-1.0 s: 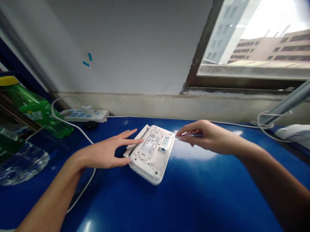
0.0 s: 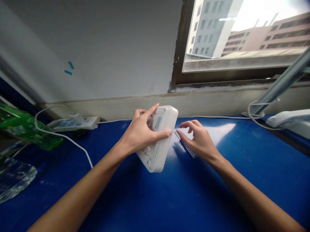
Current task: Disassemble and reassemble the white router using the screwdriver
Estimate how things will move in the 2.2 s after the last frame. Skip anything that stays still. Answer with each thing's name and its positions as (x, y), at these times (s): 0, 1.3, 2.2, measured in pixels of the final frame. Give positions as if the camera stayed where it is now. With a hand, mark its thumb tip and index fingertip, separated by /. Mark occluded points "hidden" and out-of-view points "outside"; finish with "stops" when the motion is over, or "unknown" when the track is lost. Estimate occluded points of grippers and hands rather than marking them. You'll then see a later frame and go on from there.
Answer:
white router: (157, 139) (149, 145) (155, 145)
left hand: (170, 133)/(158, 105) (141, 167)/(138, 138) (145, 163)/(146, 140)
right hand: (178, 131)/(180, 129) (179, 135)/(176, 132) (179, 140)/(179, 142)

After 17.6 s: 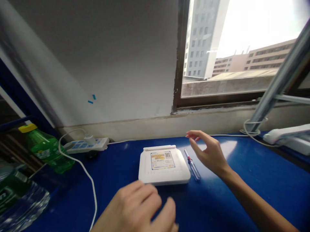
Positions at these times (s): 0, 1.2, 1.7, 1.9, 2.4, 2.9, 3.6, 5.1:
white router: (164, 166) (166, 166) (170, 166) (176, 153) (162, 168) (157, 171) (158, 171) (155, 166)
clear-handled screwdriver: (192, 164) (191, 160) (195, 160) (195, 160) (196, 162) (192, 158) (175, 147) (171, 144)
left hand: (173, 211)/(170, 203) (184, 191)/(181, 154) (188, 188)/(190, 147) (183, 175)/(182, 129) (149, 192)/(147, 146) (145, 199)/(145, 154) (154, 196)/(152, 158) (154, 154)/(155, 142)
right hand: (191, 138)/(188, 134) (194, 165)/(187, 160) (197, 165)/(192, 161) (196, 164)/(190, 160) (196, 163)/(194, 158) (190, 155)/(193, 159) (179, 151)/(177, 154) (165, 146)/(162, 144)

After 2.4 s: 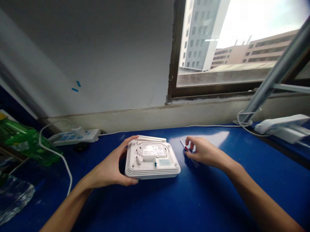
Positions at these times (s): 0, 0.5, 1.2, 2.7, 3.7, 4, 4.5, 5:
white router: (152, 158) (147, 161) (148, 161) (145, 156) (148, 159) stops
clear-handled screwdriver: (188, 151) (185, 147) (167, 137) (163, 134) hidden hidden hidden hidden
left hand: (137, 182)/(138, 136) (134, 187)/(137, 144) (144, 184)/(144, 148) (145, 144)/(148, 132) (147, 154)/(146, 148) (148, 155)/(144, 151) (146, 154)/(145, 150) (147, 153)/(146, 151)
right hand: (188, 152)/(187, 147) (183, 145)/(185, 148) (171, 141)/(169, 144) (157, 136)/(154, 134) (165, 138)/(151, 128) (161, 133)/(156, 131) (160, 133)/(157, 132) (166, 139)/(153, 133)

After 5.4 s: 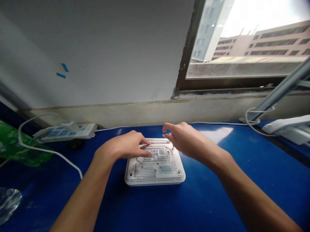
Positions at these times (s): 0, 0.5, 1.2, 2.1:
right hand: (167, 135)/(164, 134) (170, 142)/(162, 136) (164, 137)/(162, 134) (162, 136)/(165, 135)

